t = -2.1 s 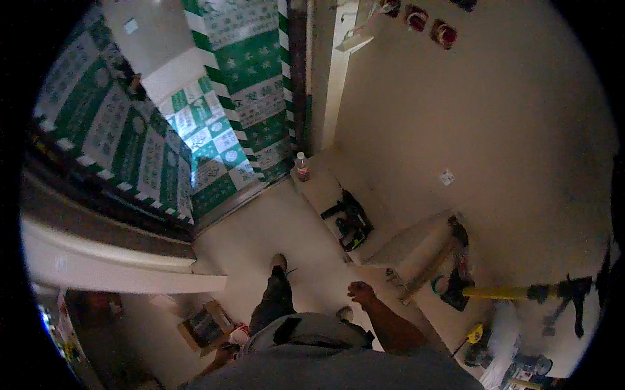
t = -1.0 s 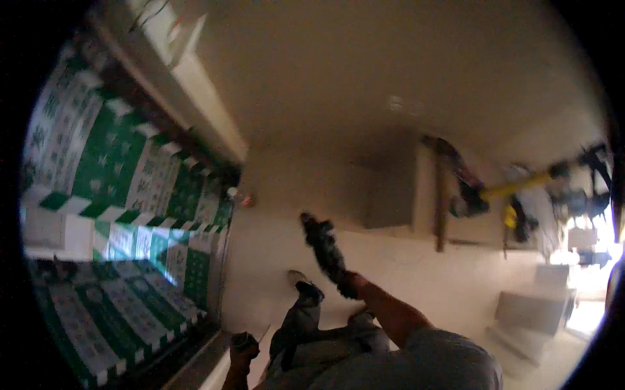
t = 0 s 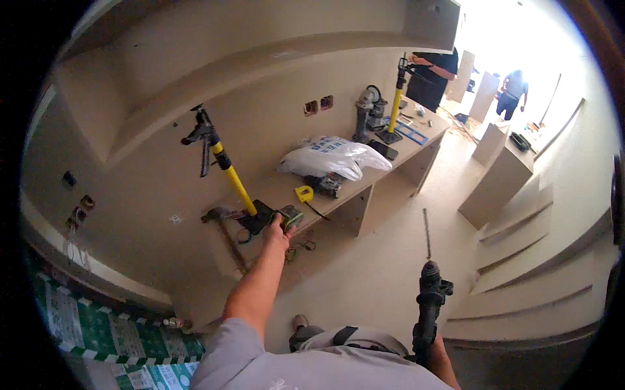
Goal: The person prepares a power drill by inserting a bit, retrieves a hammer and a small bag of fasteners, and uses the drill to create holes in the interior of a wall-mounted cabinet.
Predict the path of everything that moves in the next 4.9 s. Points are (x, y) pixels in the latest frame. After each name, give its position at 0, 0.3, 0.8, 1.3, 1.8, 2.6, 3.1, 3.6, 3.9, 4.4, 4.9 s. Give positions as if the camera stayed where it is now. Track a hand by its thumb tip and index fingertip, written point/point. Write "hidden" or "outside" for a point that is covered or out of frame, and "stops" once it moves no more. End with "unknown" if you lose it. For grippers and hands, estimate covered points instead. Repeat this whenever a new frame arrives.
black cordless hammer drill: (430, 307) (435, 308) (435, 284) (458, 300) (472, 296) (452, 300) (433, 269) (439, 272) (447, 273) (468, 272) (458, 278)
black and green battery pack: (290, 216) (293, 212) (291, 214) (291, 214) (291, 214) (284, 213) (334, 263) (365, 291) (372, 288) (416, 307) (416, 302)
left hand: (277, 215)/(278, 219) (279, 211)/(275, 215) (381, 283)/(378, 278) (397, 322)/(394, 319) (409, 299)/(402, 293) (285, 225)/(267, 209) (323, 266)/(321, 243) (358, 292)/(361, 269) (365, 288)/(367, 266) (399, 309)/(394, 277) (387, 293)/(379, 282)
right hand: (425, 323)/(421, 330) (429, 330)/(425, 330) (418, 316)/(431, 308) (427, 313)/(443, 304) (445, 317)/(464, 311) (444, 338)/(448, 327) (432, 316)/(433, 302) (431, 312)/(428, 295) (437, 312)/(434, 295) (445, 311)/(445, 293) (437, 317)/(443, 303)

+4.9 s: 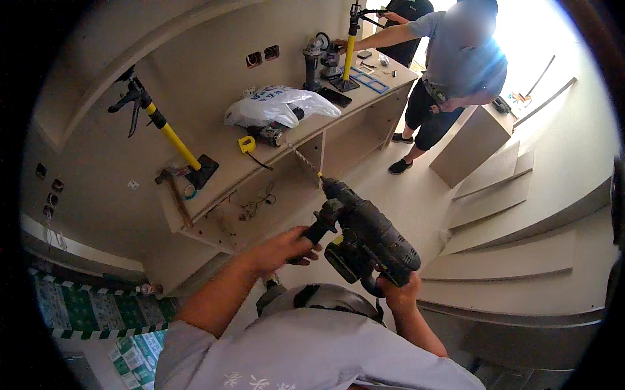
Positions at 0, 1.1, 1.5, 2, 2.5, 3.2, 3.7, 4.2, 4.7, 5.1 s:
black cordless hammer drill: (369, 234) (373, 240) (361, 240) (354, 244) (343, 234) (366, 189) (298, 84) (118, 30) (111, 21) (90, 39)
black and green battery pack: (344, 259) (352, 275) (333, 290) (314, 293) (289, 298) (251, 240) (158, 159) (98, 90) (101, 62) (99, 60)
left hand: (313, 246)/(310, 234) (329, 261)/(337, 241) (321, 262)/(332, 244) (326, 255)/(326, 239) (320, 233)/(317, 218) unknown
right hand: (376, 278)/(385, 262) (383, 283)/(391, 266) (381, 287)/(383, 268) (370, 288)/(375, 272) (356, 284)/(362, 263) (370, 247)/(381, 228) (330, 161)/(368, 128) unknown

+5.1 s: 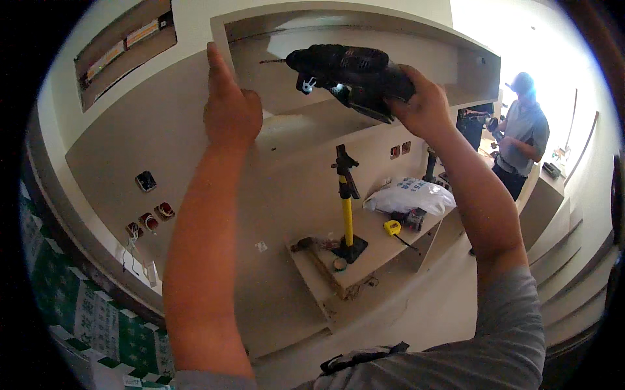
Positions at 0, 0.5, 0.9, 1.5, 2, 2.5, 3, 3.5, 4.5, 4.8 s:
black cordless hammer drill: (347, 74) (335, 74) (326, 73) (322, 69) (316, 71) (305, 70) (300, 71) (344, 72) (370, 326) (380, 298)
black and green battery pack: (369, 107) (355, 109) hidden hidden hidden hidden hidden (369, 101) (382, 341) (391, 312)
right hand: (391, 99)/(393, 69) (371, 96)/(372, 65) (365, 93)/(364, 66) (356, 87)/(356, 61) (352, 89)/(351, 63) (334, 85)/(337, 65) (334, 84)/(332, 64) (389, 96)/(387, 62) (408, 332)/(404, 313) (414, 301)/(410, 285)

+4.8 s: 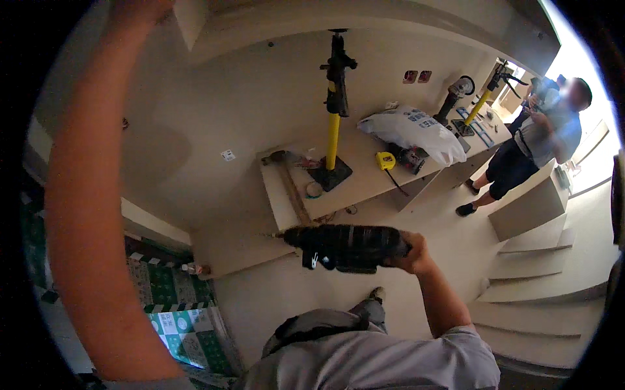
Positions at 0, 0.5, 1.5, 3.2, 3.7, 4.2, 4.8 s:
black cordless hammer drill: (347, 246) (361, 182) (362, 166) (242, 237) (248, 227) (254, 237) (254, 237)
black and green battery pack: (355, 267) (372, 200) hidden hidden hidden hidden hidden
small clear bag of fasteners: (306, 161) (306, 161) (306, 161) (306, 161) (306, 161) (306, 161) (305, 177)
right hand: (384, 262)/(385, 241) (397, 190)/(393, 176) (393, 169)/(387, 141) (257, 246)/(255, 235) (258, 230)/(260, 218) (287, 190)/(286, 173) (306, 185)/(302, 182)

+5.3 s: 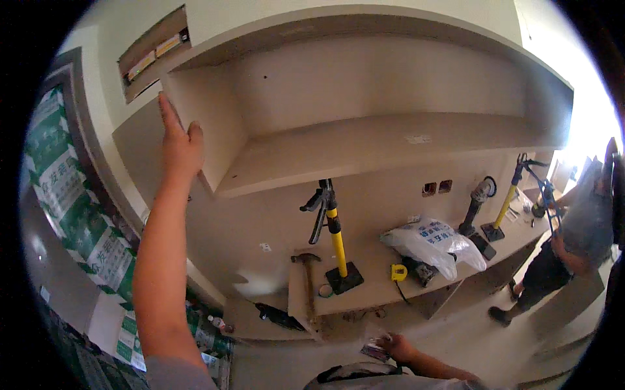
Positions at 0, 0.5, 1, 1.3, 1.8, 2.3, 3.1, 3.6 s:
small clear bag of fasteners: (374, 343) (392, 284) (381, 262) (387, 269) (385, 277) (372, 353) (359, 336) (358, 317)
left hand: (192, 123)/(161, 94) (188, 116)/(157, 96) (188, 119)/(157, 99) (194, 112)/(161, 93) (254, 242)/(244, 223) (366, 351)/(365, 349) (352, 336)/(356, 330) (349, 320)/(350, 316)
right hand: (378, 342)/(378, 340) (394, 286)/(390, 285) (390, 259)/(386, 259) (387, 279)/(384, 276) (386, 285)/(381, 286) (379, 351)/(379, 351) (361, 341)/(365, 335) (364, 319)/(367, 315)

